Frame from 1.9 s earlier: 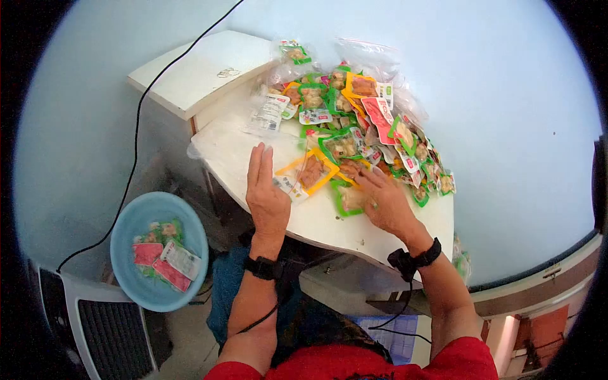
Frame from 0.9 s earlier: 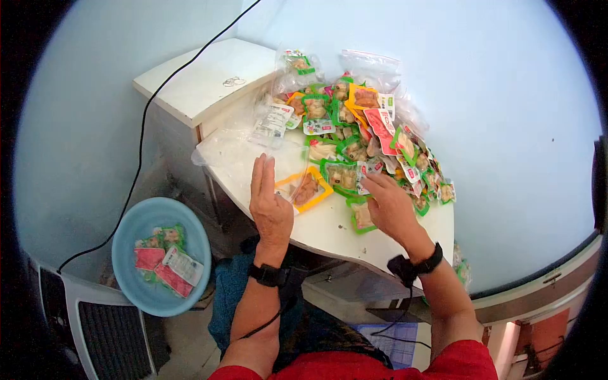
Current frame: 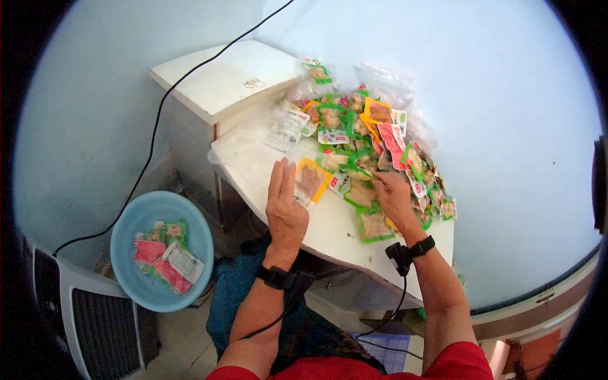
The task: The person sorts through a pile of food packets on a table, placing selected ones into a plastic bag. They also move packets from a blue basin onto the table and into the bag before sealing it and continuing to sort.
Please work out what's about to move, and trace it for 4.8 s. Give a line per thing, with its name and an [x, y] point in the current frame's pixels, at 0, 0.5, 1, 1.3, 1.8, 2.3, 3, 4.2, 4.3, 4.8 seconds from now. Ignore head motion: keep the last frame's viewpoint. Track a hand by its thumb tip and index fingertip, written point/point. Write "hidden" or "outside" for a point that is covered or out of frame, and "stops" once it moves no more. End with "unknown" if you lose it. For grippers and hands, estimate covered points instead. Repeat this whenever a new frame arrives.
green packet of round pale snacks: [366, 169] [340, 187] [319, 181] [291, 170] [267, 166] [255, 161] stops
yellow packet of brown meat: [309, 182] [309, 182] hidden hidden hidden hidden [313, 184] [335, 208] [335, 208] [339, 202]
left hand: [286, 197]/[291, 164] [290, 201]/[298, 161] [305, 198]/[312, 166] [305, 203]/[319, 171] [307, 203]/[321, 171] [299, 196]/[308, 167] [289, 204]/[298, 163] [290, 204]/[301, 164] stops
right hand: [377, 181]/[377, 175] [369, 185]/[365, 190] [336, 173]/[329, 179] [327, 174]/[320, 179] [300, 174]/[291, 168] [299, 189]/[295, 178] [313, 176]/[317, 154] [343, 182]/[342, 166] [344, 187]/[356, 174] [352, 212]/[362, 204]

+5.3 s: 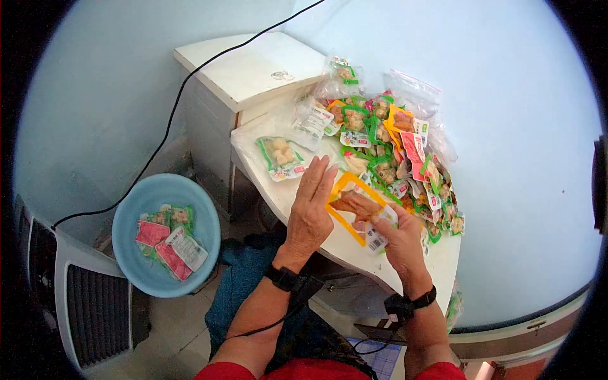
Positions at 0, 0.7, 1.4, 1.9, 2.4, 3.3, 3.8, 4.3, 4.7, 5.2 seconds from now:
clear zip-top plastic bag: [281, 157] [281, 152] [284, 152] [290, 155] [306, 161] [309, 162] [292, 158] [289, 155] stops
green packet of round pale snacks: [281, 157] [275, 155] [273, 156] [279, 154] [286, 154] [290, 154] [279, 154] [277, 153] [276, 153] [268, 153]
yellow packet of brown meat: [361, 210] [318, 165] [299, 147] [304, 147] [311, 149] [313, 150] [301, 147] [300, 146] [299, 144] [285, 127]
green packet of pale strips: [390, 236] [390, 236] [390, 236] [390, 236] [390, 236] [385, 231] [374, 236] [366, 225] [343, 200] [298, 155]
left hand: [321, 199]/[334, 166] [331, 198]/[339, 171] [325, 197]/[337, 170] [322, 197]/[336, 169] [315, 204]/[337, 167] [315, 206]/[339, 169] [324, 202]/[339, 172] [324, 207]/[340, 172] [337, 207]/[344, 176] [345, 211]/[344, 176]
right hand: [373, 218]/[373, 208] [341, 190]/[336, 168] [327, 163]/[314, 160] [325, 165]/[315, 162] [375, 218]/[372, 209] [377, 254]/[378, 238] [377, 247]/[395, 233] [381, 228]/[382, 223] [358, 202]/[353, 194] [332, 173]/[325, 169]

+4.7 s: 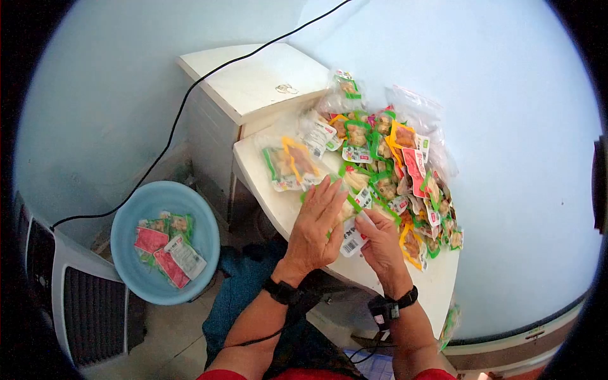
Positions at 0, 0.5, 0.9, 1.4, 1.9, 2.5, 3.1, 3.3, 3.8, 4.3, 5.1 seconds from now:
yellow packet of brown meat: [301, 160] [289, 143] [312, 150] [316, 156] [309, 156] [306, 156] [308, 156] [307, 156] [306, 154] [302, 149] [306, 154]
green packet of pale strips: [344, 217] [301, 170] [288, 163] [287, 162] [291, 164] [285, 162] [290, 165] [286, 165] [284, 163] [276, 158] [270, 171]
red and white snack packet: [415, 171] [415, 171] [415, 171] [415, 171] [414, 167] [413, 164] [372, 243] [370, 250] [363, 235] [329, 198] [286, 167]
left hand: [338, 222]/[345, 192] [346, 226]/[345, 193] [347, 227]/[345, 193] [345, 224]/[344, 190] [337, 220]/[342, 191] [321, 215]/[338, 189] [320, 215]/[339, 188] [318, 215]/[340, 186] [325, 217]/[345, 188] [340, 220]/[351, 190] [332, 230]/[355, 198]
right hand: [358, 218]/[353, 209] [334, 189]/[326, 184] [320, 185]/[311, 183] [309, 190]/[301, 188] [404, 199]/[411, 188] [419, 187]/[419, 182] [395, 255]/[402, 243] [393, 256]/[397, 238] [379, 251]/[375, 238] [355, 218]/[350, 205] [320, 199]/[316, 197]

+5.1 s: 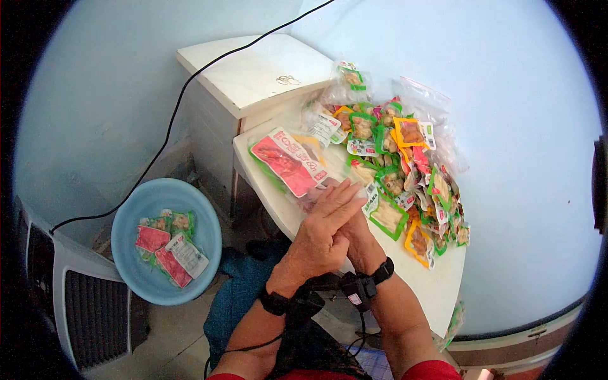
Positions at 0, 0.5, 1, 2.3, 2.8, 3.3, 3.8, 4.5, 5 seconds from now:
clear zip-top plastic bag: [297, 171] [307, 178] [314, 184] [350, 196] [356, 196] [383, 199] [406, 185] [426, 224] [443, 231]
yellow packet of brown meat: [310, 149] [319, 156] [323, 162] [362, 176] [368, 173] [391, 181] [412, 207] [436, 241] [449, 242]
green packet of pale strips: [270, 172] hidden hidden hidden hidden hidden hidden [422, 261] [438, 261]
red and white snack packet: [289, 162] [314, 176] [341, 185] [400, 222] [401, 220] [418, 227] [448, 213] [462, 261] [483, 263]
left hand: [338, 230]/[362, 197] [339, 229]/[365, 206] [317, 250]/[342, 213] [346, 261]/[340, 242] [336, 241]/[326, 239] [361, 248]/[364, 228] [374, 177]/[365, 172] [398, 183]/[388, 188] [449, 201]/[440, 188]
right hand: [325, 196]/[321, 194] [362, 191]/[372, 181] [363, 190]/[356, 178] [381, 184]/[380, 180] [396, 175]/[394, 173] [413, 172]/[411, 170] [436, 171]/[431, 168] [462, 177]/[455, 175] [467, 181]/[461, 182]

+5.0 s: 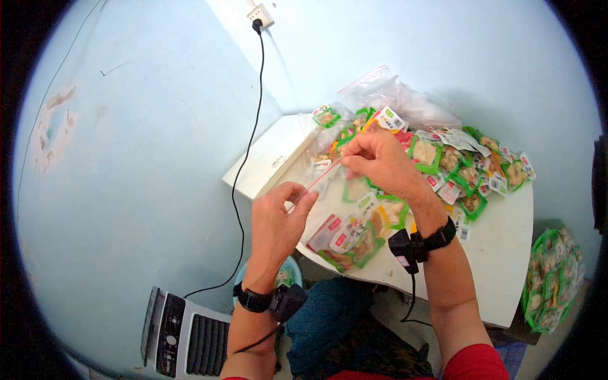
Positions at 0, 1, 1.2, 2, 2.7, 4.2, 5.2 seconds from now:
clear zip-top plastic bag: [342, 217] [340, 218] [342, 213] [333, 214] [319, 219] [337, 231] [335, 226]
green packet of pale strips: [361, 244] [358, 241] [360, 236] [346, 235] hidden [341, 236] [335, 231]
red and white snack packet: [327, 238] [323, 238] [327, 226] [316, 226] [310, 242] [325, 232] [322, 219]
left hand: [311, 196]/[303, 191] [310, 190]/[305, 188] [287, 199]/[282, 198] [306, 184]/[302, 182] [298, 188]/[295, 189] [332, 222]/[336, 224] [300, 234]/[317, 232]
right hand: [344, 160]/[345, 163] [333, 174]/[338, 175] [337, 170]/[342, 169] [334, 170]/[337, 170] [342, 237]/[331, 224] [347, 232]/[344, 211] [346, 228]/[343, 212]

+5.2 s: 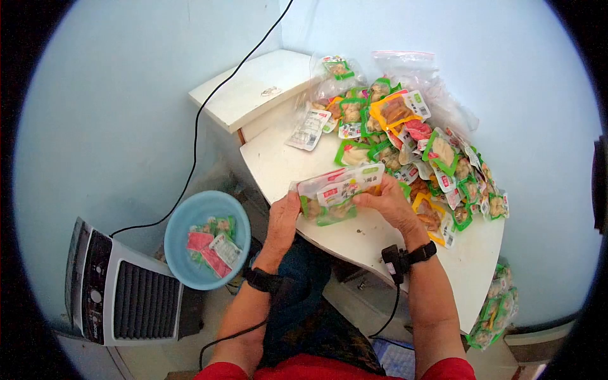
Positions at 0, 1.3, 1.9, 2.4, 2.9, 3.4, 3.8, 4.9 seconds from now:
clear zip-top plastic bag: [339, 193] [305, 196] [188, 217] [225, 233] [225, 236] [229, 239] [224, 238] [236, 239]
yellow packet of brown meat: hidden [335, 224] [211, 237] [233, 248] [232, 250] hidden hidden hidden
green packet of pale strips: [337, 198] [314, 200] [191, 214] hidden hidden hidden hidden hidden
red and white snack packet: [325, 180] [300, 169] [179, 203] hidden hidden hidden hidden hidden
left hand: [295, 190]/[308, 192] [327, 229]/[304, 193] [187, 224]/[185, 208] [230, 230]/[226, 223] [225, 231]/[215, 220] [235, 241]/[222, 222] [232, 239]/[219, 222] [297, 158]/[289, 150]
right hand: [354, 200]/[351, 178] [339, 184]/[336, 172] [316, 222]/[314, 206] [315, 218]/[314, 201] [318, 218]/[314, 201] [318, 217]/[314, 202] [320, 213]/[317, 204] [323, 208]/[318, 201]

